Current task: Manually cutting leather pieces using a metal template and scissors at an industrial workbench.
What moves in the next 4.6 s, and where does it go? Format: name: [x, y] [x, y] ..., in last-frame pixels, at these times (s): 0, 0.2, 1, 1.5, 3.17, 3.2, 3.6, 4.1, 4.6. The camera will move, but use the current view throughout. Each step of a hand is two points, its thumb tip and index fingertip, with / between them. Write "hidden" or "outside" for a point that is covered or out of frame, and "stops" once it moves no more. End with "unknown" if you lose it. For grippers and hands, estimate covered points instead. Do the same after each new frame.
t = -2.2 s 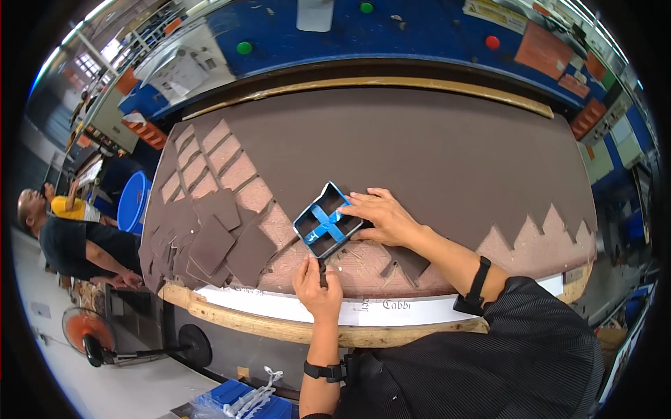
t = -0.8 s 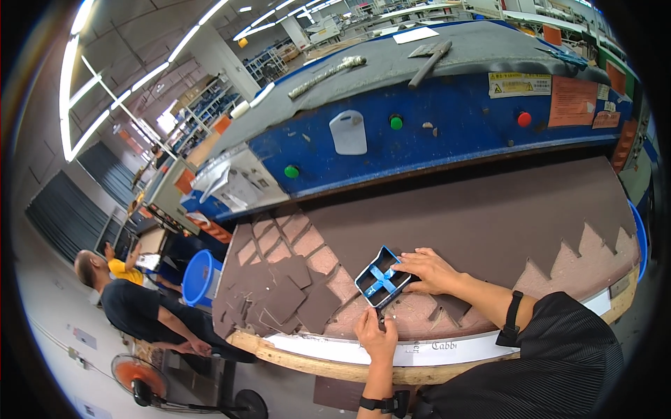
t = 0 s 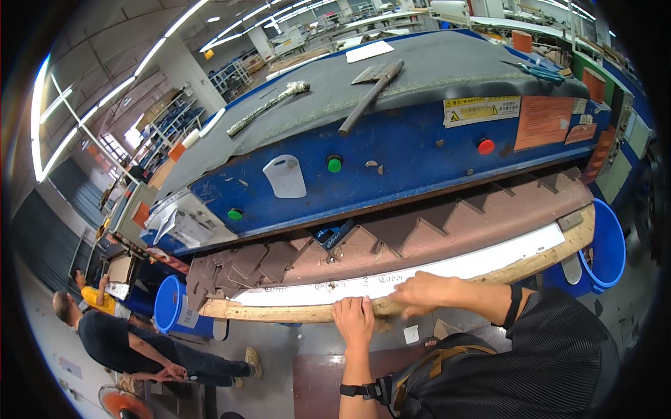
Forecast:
blue metal cutting die: [332, 235] [332, 235] [332, 235] [333, 267] [333, 275] [330, 268] [331, 241] stops
wood-edged sliding cutting table: [393, 257] [380, 256] [351, 266] [358, 281] [358, 281] [358, 281] [371, 257] [370, 243] [438, 223]
left hand: [367, 299]/[363, 300] [362, 286]/[357, 286] [361, 309]/[356, 306] [334, 294]/[318, 288] [329, 304]/[314, 298] [326, 298]/[312, 292] [339, 301]/[335, 302] [339, 259]/[335, 263] [252, 209]/[248, 213]
right hand: [408, 316]/[392, 293] [396, 310]/[385, 282] [393, 326]/[384, 300] [356, 271]/[338, 247] [348, 282]/[330, 256] [346, 276]/[328, 248] [392, 312]/[370, 296] [360, 278]/[364, 256] [471, 136]/[487, 118]

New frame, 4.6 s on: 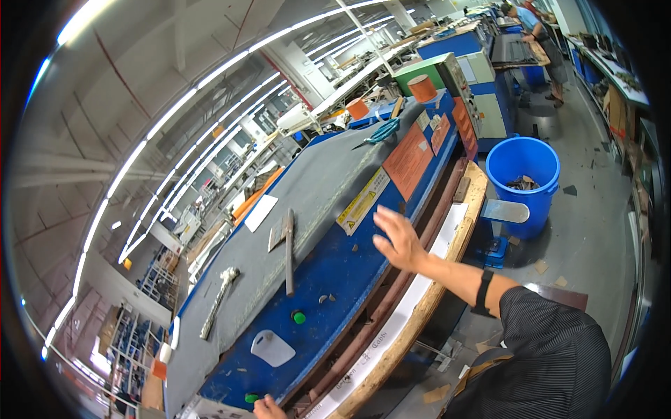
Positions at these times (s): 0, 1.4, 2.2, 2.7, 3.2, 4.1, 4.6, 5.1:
blue metal cutting die: [344, 377] [344, 377] [344, 377] [384, 402] [400, 401] [481, 381] [504, 310] [496, 210]
wood-edged sliding cutting table: [404, 309] [377, 352] [400, 369] [420, 363] stops
brown cut leather piece: hidden hidden hidden hidden hidden hidden [541, 301] [535, 253]
left hand: [268, 395]/[267, 399] [397, 350]/[395, 354] [439, 380]/[435, 380] outside outside [523, 383]/[515, 374] [548, 288]/[535, 292] [540, 251]/[524, 265]
right hand: [378, 240]/[378, 217] [425, 311]/[425, 307] [463, 344]/[466, 335] outside outside [545, 363]/[548, 352] [564, 253]/[565, 263] [538, 176]/[540, 183]

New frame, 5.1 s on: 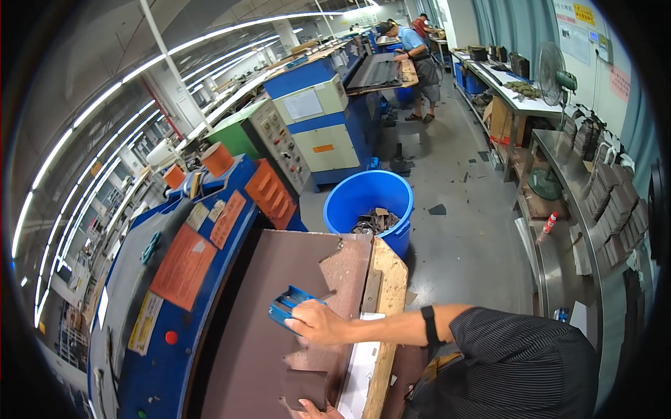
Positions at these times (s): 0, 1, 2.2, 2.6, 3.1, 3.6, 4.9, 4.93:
blue metal cutting die: [292, 308] [291, 258] [301, 284] [304, 294] [300, 298] [245, 405] outside outside
brown cut leather piece: [305, 390] hidden [356, 335] [385, 395] outside hidden outside outside
left hand: [301, 397]/[298, 396] [343, 279]/[346, 296] [355, 330]/[354, 332] [388, 404]/[381, 401] outside unknown
right hand: [289, 323]/[300, 324] [317, 239]/[316, 238] [320, 279]/[320, 275] [327, 310]/[325, 303] [321, 324]/[318, 319] outside outside outside

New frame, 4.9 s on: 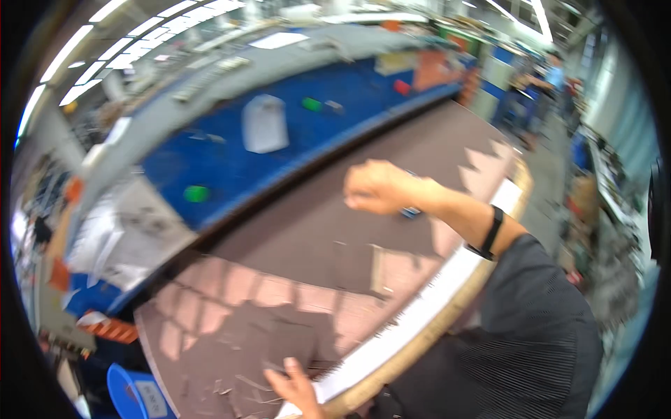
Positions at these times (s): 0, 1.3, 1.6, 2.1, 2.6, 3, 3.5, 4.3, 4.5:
teal-handled scissors: hidden hidden hidden hidden [452, 66] [476, 82] [430, 186] [397, 241] [393, 241]
brown cut leather piece: [291, 346] [318, 339] stops
left hand: [283, 358]/[264, 357] [326, 345]/[308, 343] [323, 349]/[305, 349] [387, 270]/[374, 262] [376, 261]/[368, 249] [384, 250]/[381, 235] [376, 266]/[374, 255] [369, 268]/[368, 260] [373, 263]/[373, 257]
right hand: [350, 201]/[352, 192] [459, 139]/[460, 136] [460, 59]/[462, 44] [441, 56]/[439, 40] [454, 49]/[455, 48] [495, 83]/[476, 77] [447, 186]/[421, 176] [386, 235]/[404, 249] [382, 237]/[400, 249]

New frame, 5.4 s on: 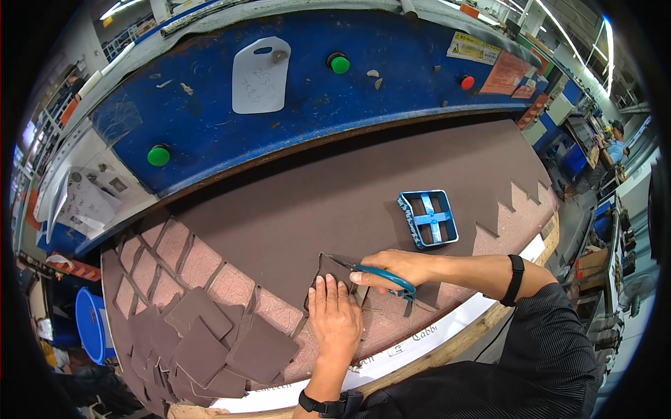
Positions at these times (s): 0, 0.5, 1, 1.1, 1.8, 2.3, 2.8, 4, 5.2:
teal-handled scissors: [372, 273] [371, 274] [374, 271] [374, 269] [368, 269] [387, 253] [380, 259] [341, 254] [339, 261]
brown cut leather piece: [333, 275] [332, 276] [330, 277] [330, 276] [330, 278] [334, 284] [333, 289] [329, 292] [328, 293]
left hand: [350, 298]/[340, 284] [347, 300]/[338, 287] [342, 302]/[337, 292] [342, 302]/[337, 292] [344, 302]/[341, 295] [350, 304]/[348, 293] [352, 300]/[350, 293] [348, 309]/[346, 301] [348, 307]/[344, 300]
right hand: [351, 278]/[376, 286] [352, 280]/[377, 286] [354, 270]/[375, 287] [355, 269]/[375, 286] [347, 272]/[376, 282] [372, 261]/[404, 266] [387, 289]/[370, 258] [343, 285]/[341, 262] [333, 298]/[347, 269]

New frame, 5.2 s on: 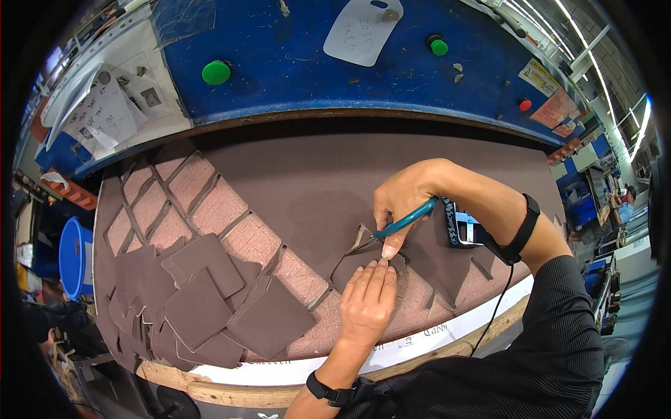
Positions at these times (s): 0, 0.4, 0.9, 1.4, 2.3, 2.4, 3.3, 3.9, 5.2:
blue metal cutting die: [463, 224] [463, 224] [463, 224] [463, 224] [463, 224] [463, 224] [463, 224] [463, 224] [484, 219]
teal-handled scissors: [396, 225] [395, 225] [412, 222] [433, 242] [452, 259] [451, 264] [476, 265] outside outside
brown cut leather piece: [363, 262] [361, 264] [365, 260] [405, 258] [419, 272] [418, 274] [403, 271] [395, 285] hidden
left hand: [389, 278]/[389, 270] [387, 278]/[388, 270] [389, 276]/[391, 270] [417, 291]/[422, 288] [403, 278]/[398, 266] [401, 278]/[395, 266] [380, 262]/[377, 254] [391, 276]/[392, 273] [412, 303]/[387, 284]
right hand: [388, 263]/[396, 238] [385, 262]/[407, 236] [431, 254]/[397, 229] [425, 264]/[421, 235] [444, 279]/[450, 242] [443, 281]/[450, 243] [472, 280]/[477, 230] outside [494, 191]/[481, 184]

